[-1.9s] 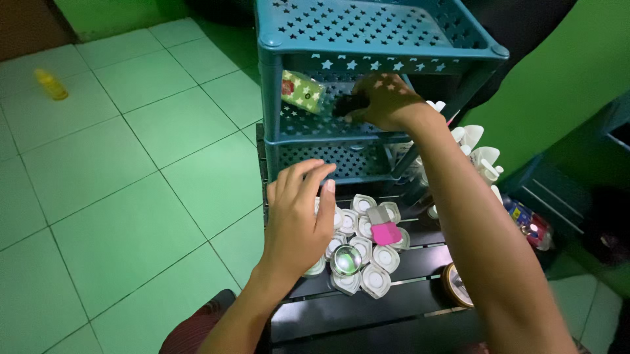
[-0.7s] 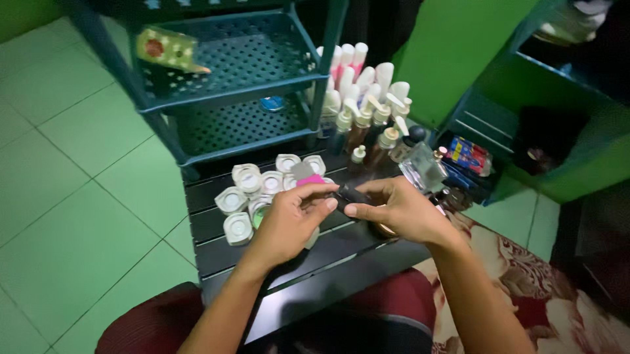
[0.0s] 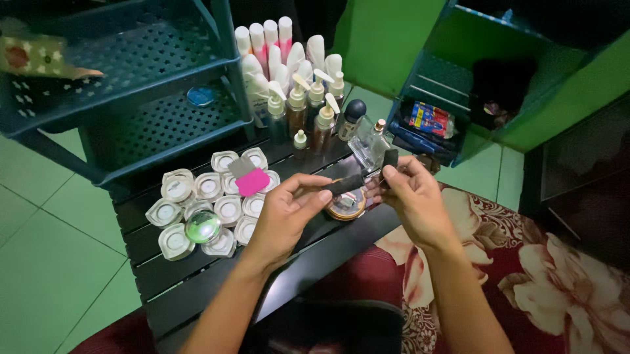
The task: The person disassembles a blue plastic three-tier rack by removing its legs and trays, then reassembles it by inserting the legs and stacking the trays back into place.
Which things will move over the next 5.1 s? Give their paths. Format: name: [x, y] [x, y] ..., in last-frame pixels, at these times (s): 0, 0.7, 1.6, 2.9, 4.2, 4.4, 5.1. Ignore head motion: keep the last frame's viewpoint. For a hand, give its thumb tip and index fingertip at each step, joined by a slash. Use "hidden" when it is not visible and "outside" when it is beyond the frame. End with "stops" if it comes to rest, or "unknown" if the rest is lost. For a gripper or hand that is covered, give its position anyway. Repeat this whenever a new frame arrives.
black comb: [349, 183] [323, 169] [373, 186] stops
small black hair clip: [390, 161] [432, 166] [401, 202] [379, 202] stops
pink fine-tooth comb: [250, 177] [250, 177] [250, 177] [249, 177] [313, 171] [325, 173] [329, 168]
left hand: [327, 196]/[331, 184] [310, 184]/[307, 172] [363, 184]/[366, 174] [241, 207]/[246, 192] [300, 191]/[291, 180] [315, 177]/[314, 171] [318, 164]/[314, 159]
right hand: [390, 170]/[383, 168] [436, 176]/[434, 170] [400, 207]/[405, 196] [260, 190]/[272, 170] [322, 187]/[322, 178] [335, 192]/[336, 181] [387, 202]/[388, 191]

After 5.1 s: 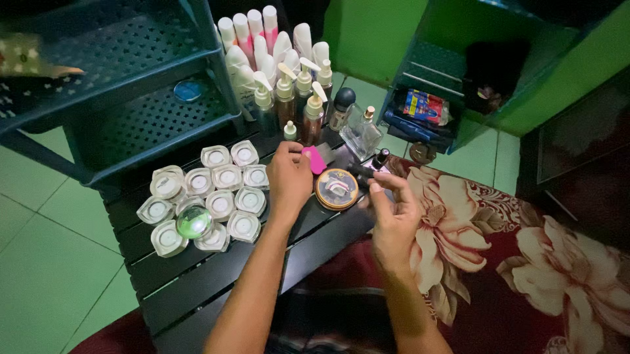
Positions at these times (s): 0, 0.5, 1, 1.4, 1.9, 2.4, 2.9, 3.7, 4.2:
yellow packet with red flower: [24, 56] [24, 56] [24, 56] [24, 56] [28, 54] [92, 77] [292, 145] [357, 145] [360, 151]
left hand: [305, 153]/[301, 148] [305, 158]/[302, 152] [243, 170]/[235, 156] [38, 196]/outside [7, 202]/outside [49, 202]/[14, 200] [265, 178]/[264, 171] [331, 150]/[331, 142] [338, 152]/[336, 144]
right hand: [375, 188]/[376, 177] [368, 184]/[369, 177] [282, 171]/[283, 165] [68, 131]/[64, 124] [31, 82]/[18, 62] [109, 103]/[73, 86] [319, 144]/[324, 140] [376, 151]/[379, 148] [379, 157]/[382, 153]

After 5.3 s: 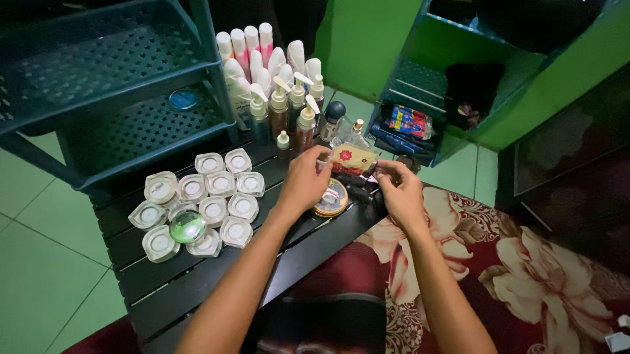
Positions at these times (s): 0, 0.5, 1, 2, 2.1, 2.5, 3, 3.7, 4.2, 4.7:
small jar with shiny lid: [188, 227] [188, 227] [188, 227] [178, 233] [179, 234] [219, 212] [258, 222] [245, 213] [231, 212] [231, 212]
left hand: [331, 164]/[328, 153] [329, 165]/[326, 153] [291, 203]/[282, 181] [165, 207]/[141, 184] [163, 205]/[141, 183] [163, 208]/[141, 186] [165, 211]/[135, 183] [166, 218]/[133, 188] [175, 222]/[126, 187] [175, 221]/[133, 185]
right hand: [379, 174]/[379, 165] [382, 174]/[383, 163] [323, 198]/[326, 186] [168, 260]/[169, 215] [171, 260]/[172, 217] [214, 229]/[222, 193] [261, 236]/[259, 203] [252, 227]/[257, 193] [230, 220]/[244, 183] [207, 224]/[220, 184]

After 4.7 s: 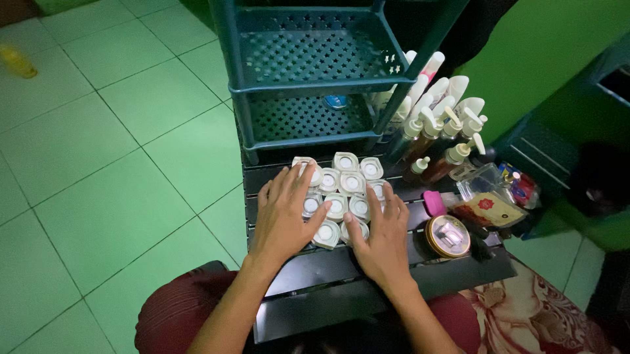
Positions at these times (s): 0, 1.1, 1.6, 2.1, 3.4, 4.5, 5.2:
left hand: [328, 206]/[310, 162] [340, 253]/[308, 167] [337, 253]/[308, 168] [335, 251]/[312, 168] [247, 44]/outside outside [339, 100]/[326, 92]
right hand: [348, 218]/[370, 187] [352, 211]/[367, 187] [355, 205]/[373, 179] [335, 174]/[345, 147] [391, 103]/[412, 80] outside/[425, 7] outside/[418, 14]

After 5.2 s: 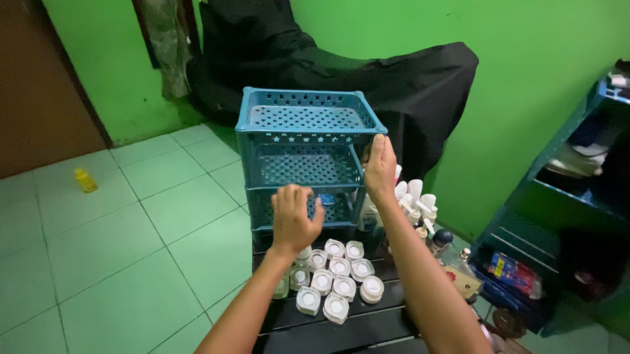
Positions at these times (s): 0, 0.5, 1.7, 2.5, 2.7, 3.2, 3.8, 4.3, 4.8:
blue three-tier plastic rack: [307, 159] [307, 159] [283, 123] [276, 120] [279, 124] [290, 125] [294, 132] stops
left hand: [319, 201]/[310, 196] [317, 207]/[308, 207] [309, 156]/[303, 150] [303, 158]/[295, 156] [305, 155]/[292, 149] [307, 151]/[312, 157] [306, 157]/[311, 154] [302, 160]/[309, 169] [298, 156]/[302, 160]
right hand: [380, 136]/[366, 148] [381, 135]/[370, 149] [339, 116]/[326, 137] [313, 130]/[319, 142] [310, 121]/[314, 134] [298, 129]/[308, 141] [296, 144]/[309, 152] [299, 151]/[321, 157] [305, 155]/[311, 152]

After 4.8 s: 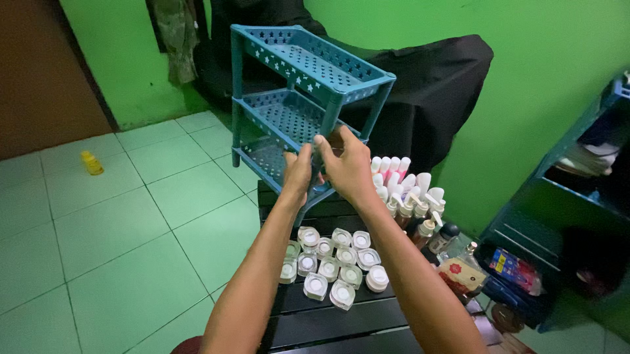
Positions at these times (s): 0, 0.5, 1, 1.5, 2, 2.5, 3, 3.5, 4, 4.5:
blue three-tier plastic rack: [303, 116] [299, 115] [293, 117] [290, 114] [281, 116] [295, 123] [306, 113] [300, 113] [306, 113] [296, 118]
left hand: [309, 142]/[313, 147] [309, 141]/[313, 148] [304, 146]/[307, 151] [303, 143]/[309, 155] [285, 141]/[296, 152] [256, 142]/[271, 151] [275, 182]/[271, 188] [319, 148]/[320, 143] [314, 152]/[308, 145] [307, 152]/[299, 144]
right hand: [317, 139]/[323, 136] [314, 142]/[316, 141] [306, 148]/[318, 150] [309, 147]/[311, 145] [333, 143]/[331, 135] [341, 118]/[337, 121] [349, 111]/[347, 114] [336, 120]/[333, 113] [324, 120]/[325, 132] [324, 132]/[337, 133]

